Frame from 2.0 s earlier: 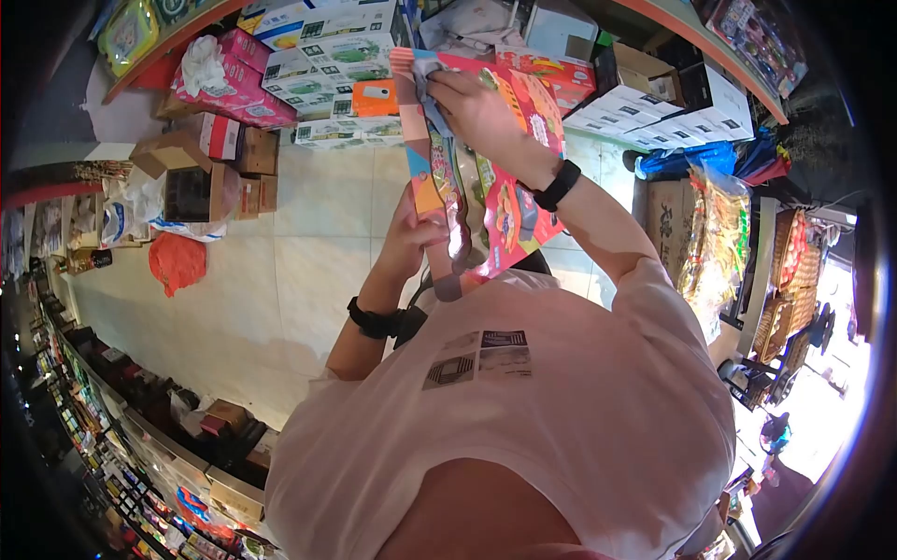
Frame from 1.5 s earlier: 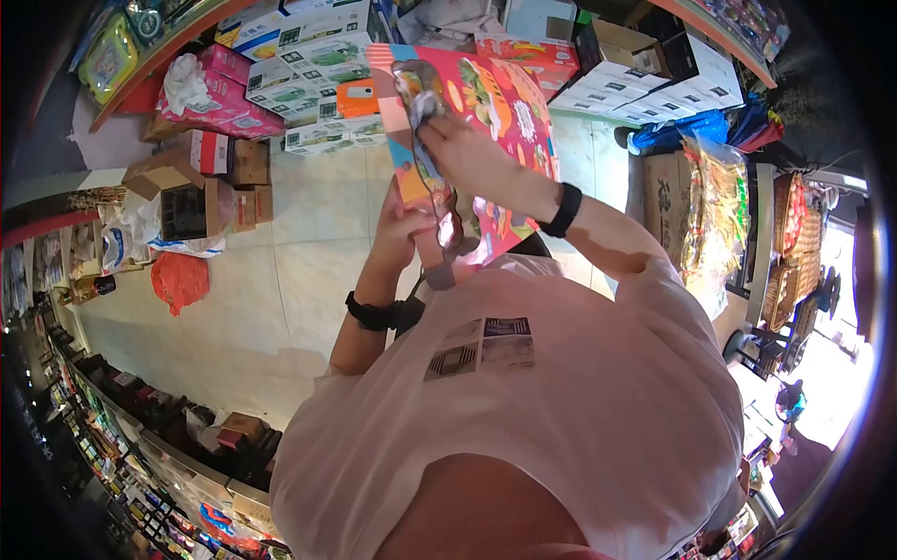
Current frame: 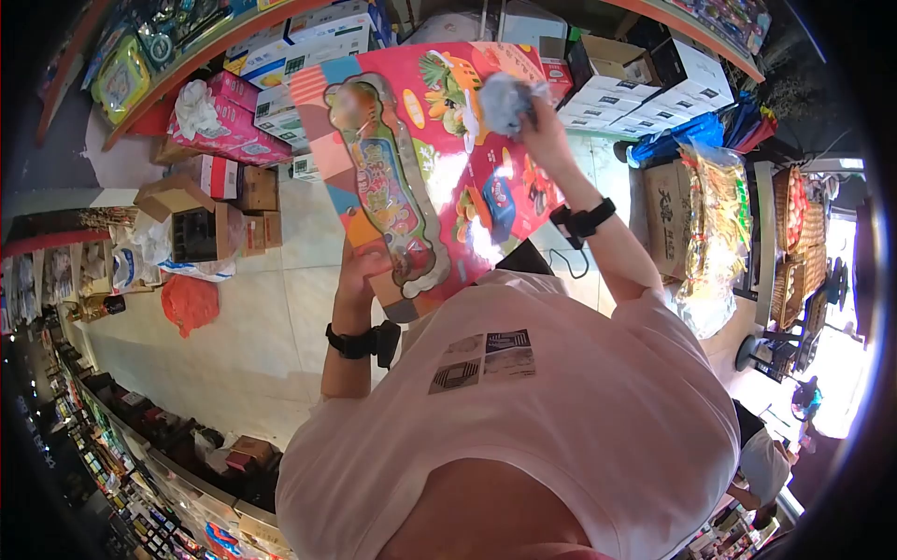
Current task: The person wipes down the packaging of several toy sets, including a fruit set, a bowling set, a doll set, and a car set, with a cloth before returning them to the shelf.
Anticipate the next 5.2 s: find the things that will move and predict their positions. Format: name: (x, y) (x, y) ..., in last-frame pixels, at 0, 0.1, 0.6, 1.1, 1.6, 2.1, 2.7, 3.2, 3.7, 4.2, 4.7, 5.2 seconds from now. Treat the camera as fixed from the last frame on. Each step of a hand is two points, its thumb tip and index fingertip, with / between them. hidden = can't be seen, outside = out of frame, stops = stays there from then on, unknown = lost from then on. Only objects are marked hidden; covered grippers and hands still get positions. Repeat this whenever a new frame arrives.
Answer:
pink toy fruit set package: (428, 165) (437, 167) (445, 164) (497, 109) (529, 70) outside outside (552, 6) (539, 16) (523, 21) (525, 34) (521, 32)
gray-blue cleaning cloth: (506, 104) (470, 116) (528, 130) (607, 85) (642, 72) (696, 45) (676, 35) (657, 39) (641, 26) (560, 64) outside (524, 90)
left hand: (378, 259)/(375, 210) (394, 250)/(387, 199) (382, 243)/(384, 206) (430, 197)/(432, 168) (407, 153)/(423, 142) (431, 97)/(420, 89) (551, 71)/(534, 49) (556, 74)/(540, 53) (551, 88)/(538, 71) (547, 107)/(536, 90) (557, 130)/(543, 106) (545, 128)/(527, 108)
right hand: (522, 116)/(523, 98) (488, 125)/(489, 101) (543, 135)/(541, 122) (615, 87)/(609, 81) (648, 71)/(640, 66) (704, 44)/(693, 34) (683, 35)/(672, 26) (665, 40)/(651, 33) (649, 39)/(658, 27) (586, 88)/(568, 63) outside (555, 102)/(537, 93)

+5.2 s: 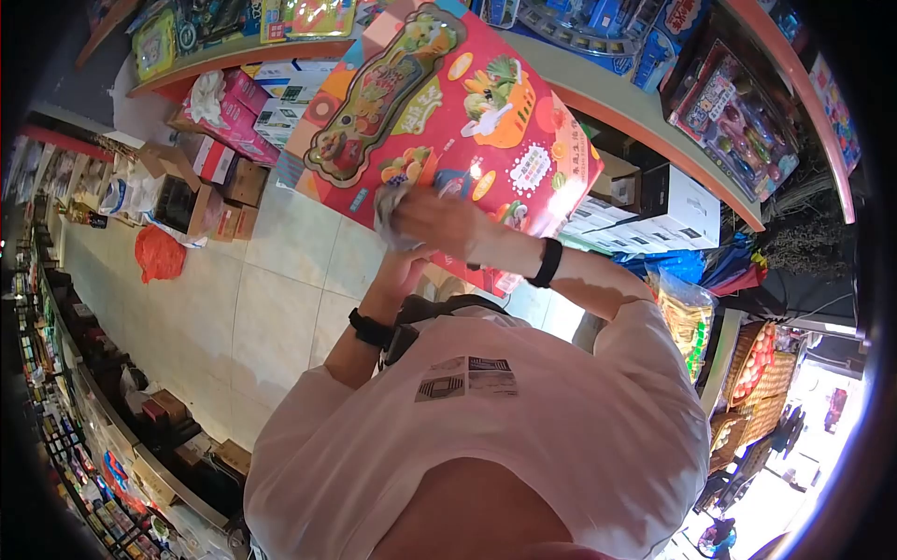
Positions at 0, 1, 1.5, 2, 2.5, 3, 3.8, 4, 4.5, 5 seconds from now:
pink toy fruit set package: (446, 140) (452, 123) (467, 108) (487, 101) (492, 103) (494, 98) (502, 98) (507, 100) (503, 126) (502, 134)
gray-blue cleaning cloth: (392, 217) (457, 243) (556, 205) (563, 206) (480, 162) (415, 127) (457, 133) (481, 142) (648, 107) (562, 194)
left hand: (428, 249)/(422, 222) (433, 215)/(446, 203) (437, 205)/(453, 185) (460, 194)/(477, 176) (447, 187)/(472, 176) (425, 147)/(473, 154) (451, 161)/(469, 155) (452, 160)/(471, 156) (442, 173)/(456, 160) (457, 202)/(469, 182)
right hand: (425, 233)/(404, 222) (480, 265)/(464, 243) (571, 220)/(575, 199) (579, 221)/(585, 203) (482, 195)/(481, 172) (427, 153)/(418, 131) (455, 170)/(456, 145) (476, 171)/(480, 143) (644, 129)/(650, 104) (578, 229)/(565, 215)

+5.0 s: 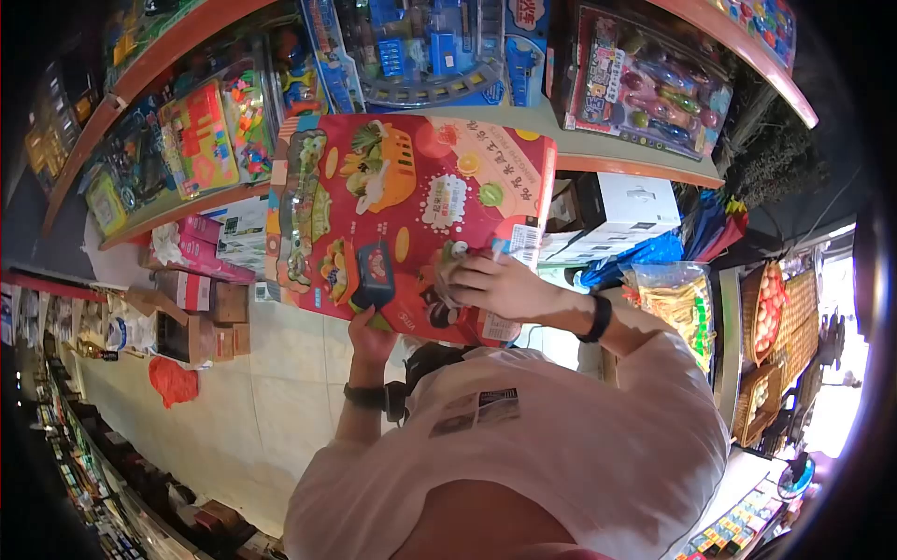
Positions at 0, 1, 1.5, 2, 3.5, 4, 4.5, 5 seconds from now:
pink toy fruit set package: (406, 217) (426, 202) (442, 102) (439, 70) (426, 67) stops
gray-blue cleaning cloth: (451, 272) (591, 222) hidden hidden (517, 226) (567, 219) (710, 183) (715, 161)
left hand: (370, 306)/(379, 281) (368, 294)/(406, 268) (406, 171)/(414, 120) (300, 108)/(294, 105) (318, 263)/(314, 254) (412, 253)/(409, 240) (596, 165)/(588, 157) (607, 90)/(586, 80)
right hand: (480, 299)/(459, 292) (593, 244)/(596, 237) (614, 94)/(611, 104) (588, 43)/(583, 42) (528, 193)/(523, 194) (568, 188)/(566, 191) (709, 174)/(712, 167) (716, 136)/(711, 134)

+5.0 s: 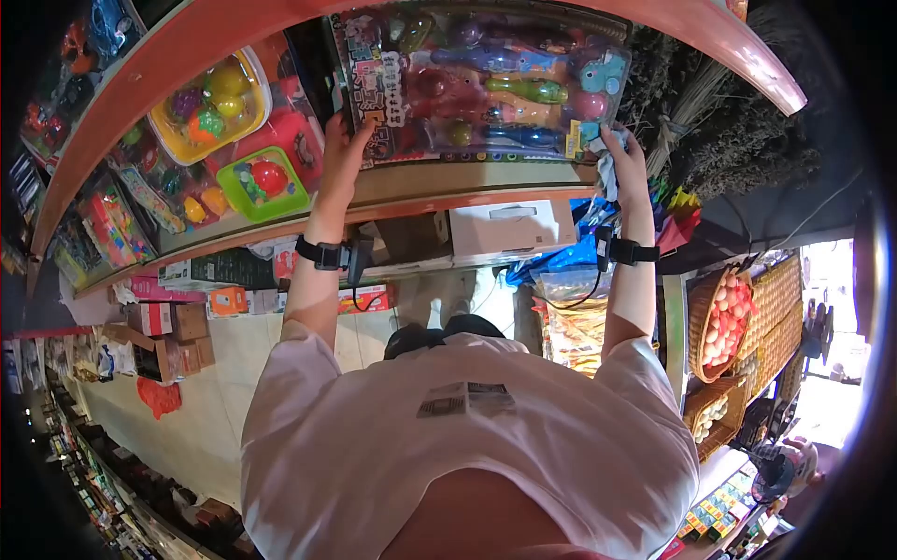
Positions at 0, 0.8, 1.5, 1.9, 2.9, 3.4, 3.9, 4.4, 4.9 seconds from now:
gray-blue cleaning cloth: (607, 165) (617, 219) (572, 189) (527, 195) (436, 224) (417, 192) (415, 291) (456, 230) (526, 258)
toy bowling set blister pack: (484, 91) (461, 174) (460, 199) (461, 200) (460, 217) (462, 222) (466, 224) (474, 237) (479, 240)
left hand: (370, 120)/(358, 108) (354, 255)/(357, 217) (376, 275)/(378, 233) (384, 282)/(388, 235) (388, 292)/(384, 243) (366, 286)/(396, 248) (343, 270)/(406, 253) (360, 274)/(401, 251) (356, 267)/(399, 255)
right hand: (606, 128)/(605, 123) (622, 181)/(615, 180) (566, 206)/(593, 174) (525, 231)/(529, 189) (463, 267)/(434, 225) (454, 252)/(420, 210) (443, 332)/(410, 320) (478, 280)/(454, 248) (556, 285)/(538, 248)

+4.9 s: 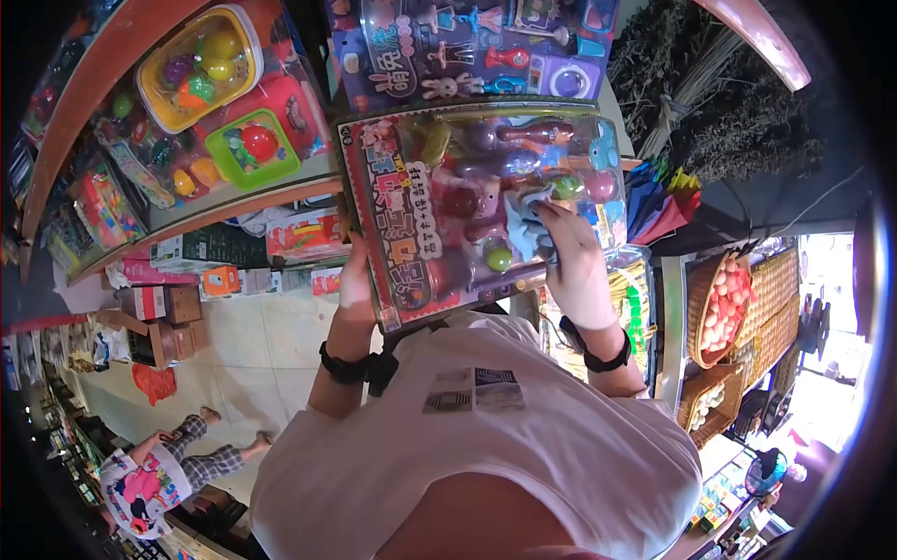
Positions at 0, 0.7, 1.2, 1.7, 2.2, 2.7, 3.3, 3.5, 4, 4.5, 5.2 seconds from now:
gray-blue cleaning cloth: (530, 221) (485, 229) (482, 273) (567, 215) (567, 222) (567, 233) (584, 177) (572, 179) (568, 183) (496, 155) (568, 154)
right hand: (561, 251)/(543, 210) (497, 242)/(489, 212) (495, 282)/(481, 251) (578, 243)/(576, 208) (579, 227)/(572, 207) (563, 224)/(567, 204) (591, 188)/(595, 169) (578, 195)/(578, 170) (569, 180)/(563, 157) (512, 180)/(517, 145) (572, 191)/(569, 164)

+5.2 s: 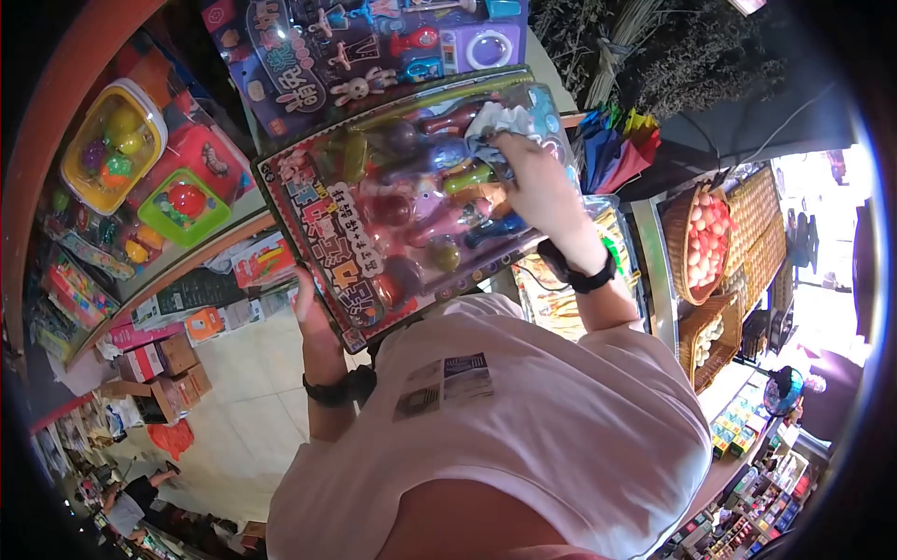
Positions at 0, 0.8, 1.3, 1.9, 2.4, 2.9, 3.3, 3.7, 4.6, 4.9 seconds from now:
gray-blue cleaning cloth: (496, 129) (523, 140) (536, 161) (511, 201) (456, 305) (407, 372) (406, 421) (574, 344) (577, 263) (563, 212)
toy bowling set blister pack: (418, 199) (414, 195) (416, 201) (408, 208) (370, 278) (352, 310) (376, 298) (424, 340) (453, 265) (448, 212)
left hand: (294, 268)/(328, 244) (291, 270)/(325, 239) (293, 264)/(332, 240) (285, 251)/(322, 226) (266, 303)/(315, 276) (275, 325)/(322, 296) (285, 332)/(319, 302) (288, 399)/(308, 365) (341, 306)/(369, 295) (344, 233)/(361, 227)
right hand: (509, 168)/(500, 139) (507, 173)/(497, 147) (544, 172)/(538, 150) (494, 244)/(494, 208) (448, 337)/(453, 310) (397, 392)/(405, 374) (423, 423)/(424, 409) (573, 330)/(575, 318) (565, 249)/(565, 241) (552, 200)/(563, 196)

